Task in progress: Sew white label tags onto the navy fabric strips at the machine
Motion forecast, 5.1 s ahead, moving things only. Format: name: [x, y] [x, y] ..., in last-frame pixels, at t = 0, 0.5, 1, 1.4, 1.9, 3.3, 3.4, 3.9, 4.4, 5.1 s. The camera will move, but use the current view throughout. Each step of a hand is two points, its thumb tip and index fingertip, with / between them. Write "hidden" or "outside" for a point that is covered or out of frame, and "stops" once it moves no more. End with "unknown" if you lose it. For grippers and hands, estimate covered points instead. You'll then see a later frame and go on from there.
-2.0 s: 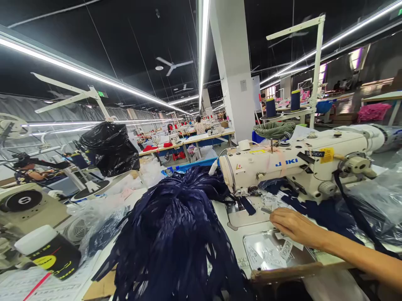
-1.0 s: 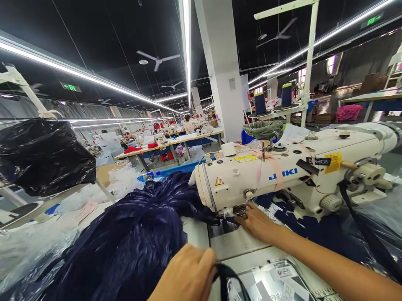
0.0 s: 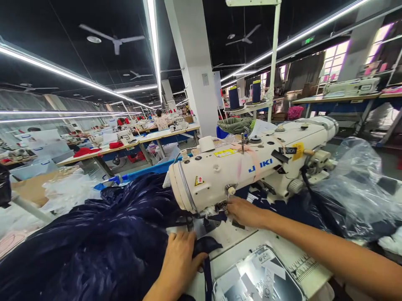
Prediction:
navy fabric strip with buckle: [206, 247] [226, 240] [210, 246] [204, 272] [195, 278] [215, 227] [222, 228] [214, 245] [210, 246] [213, 241]
white label tag: hidden hidden [252, 200] [204, 260] [201, 257] hidden hidden hidden hidden hidden
left hand: [203, 251]/[198, 247] [218, 232]/[221, 243] [215, 239]/[212, 246] [216, 250]/[209, 256] [202, 262]/[203, 268] [212, 240]/[216, 238] [217, 233]/[220, 238] [212, 251]/[211, 258] [208, 252]/[207, 261] [211, 250]/[212, 253]
right hand: [230, 212]/[226, 215] [252, 207]/[248, 209] [254, 206]/[252, 209] [224, 262]/[216, 264] [213, 267]/[203, 265] [248, 189]/[245, 193] [246, 188]/[245, 193] [228, 234]/[230, 236] [219, 239]/[219, 238] [218, 232]/[219, 240]

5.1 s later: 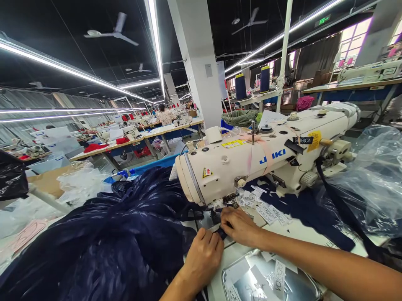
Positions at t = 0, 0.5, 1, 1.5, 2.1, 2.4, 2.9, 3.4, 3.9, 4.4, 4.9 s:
navy fabric strip with buckle: [220, 233] [220, 230] [219, 226] [217, 220] [218, 220] [217, 219] [216, 217] [201, 231] [210, 220] stops
left hand: [218, 241]/[219, 244] [219, 239]/[219, 247] [216, 243]/[221, 245] [216, 234]/[225, 233] [215, 234]/[224, 231] [216, 232]/[224, 228] [216, 227]/[222, 226] [187, 229]/[199, 214] [204, 236]/[218, 227] [202, 236]/[216, 225] [199, 234]/[215, 223]
right hand: [224, 224]/[226, 232] [228, 236]/[224, 241] [230, 229]/[221, 228] [232, 222]/[218, 220] [233, 221]/[217, 217] [232, 218]/[216, 215] [227, 215]/[216, 214] [225, 233]/[216, 223] [226, 224]/[218, 225] [227, 223]/[219, 225] [225, 228]/[217, 222]

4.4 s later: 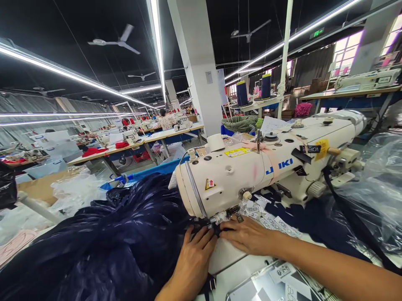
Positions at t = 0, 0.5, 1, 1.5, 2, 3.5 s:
navy fabric strip with buckle: [212, 229] [211, 230] [211, 242] [210, 256] [211, 255] [210, 248]
left hand: [204, 251]/[219, 238] [201, 250]/[218, 237] [216, 244]/[208, 238] [207, 236]/[209, 227] [207, 235]/[211, 226] [207, 232]/[210, 224]
right hand: [231, 237]/[222, 239] [229, 242]/[220, 236] [227, 234]/[219, 222] [245, 238]/[229, 234] [240, 238]/[236, 242] [234, 241]/[230, 245]

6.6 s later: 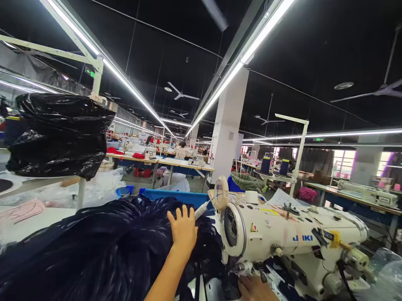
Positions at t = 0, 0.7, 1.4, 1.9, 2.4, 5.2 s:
left hand: [191, 226]/[193, 212] [217, 211]/[219, 203] [241, 199]/[247, 203] [219, 182]/[219, 182] [212, 222]/[218, 219] unknown
right hand: [237, 296]/[238, 285] [252, 295]/[243, 290] [241, 285]/[238, 286] unknown

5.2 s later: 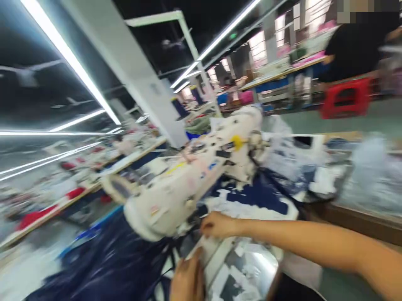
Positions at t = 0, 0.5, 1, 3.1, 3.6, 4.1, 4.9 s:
sewing thread: hidden [194, 261] [203, 250] [199, 269] [197, 267] [195, 235] [187, 240]

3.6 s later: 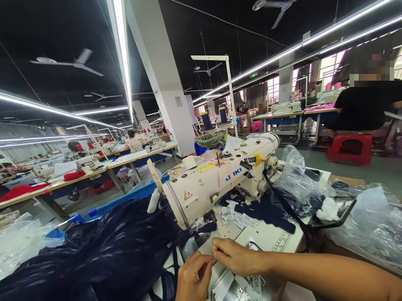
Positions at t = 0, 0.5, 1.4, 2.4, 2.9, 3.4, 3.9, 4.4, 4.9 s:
sewing thread: [212, 256] [209, 231] [197, 236] [199, 237] [200, 237] [199, 238] [208, 241] [208, 246] [208, 242]
left hand: [213, 263]/[216, 268] [193, 250]/[197, 255] [197, 236]/[198, 233] [196, 236]/[197, 236] [190, 242]/[191, 240] [186, 246]/[188, 246] [205, 259]/[209, 247] [206, 254]/[211, 257] [208, 253]/[211, 244]
right hand: [216, 255]/[220, 260] [215, 226]/[214, 234] [202, 232]/[199, 235] [198, 235]/[196, 236] [207, 234]/[207, 237] [214, 237]/[219, 241] [218, 247]/[218, 251] [213, 244]/[213, 248] [214, 248]/[214, 251]

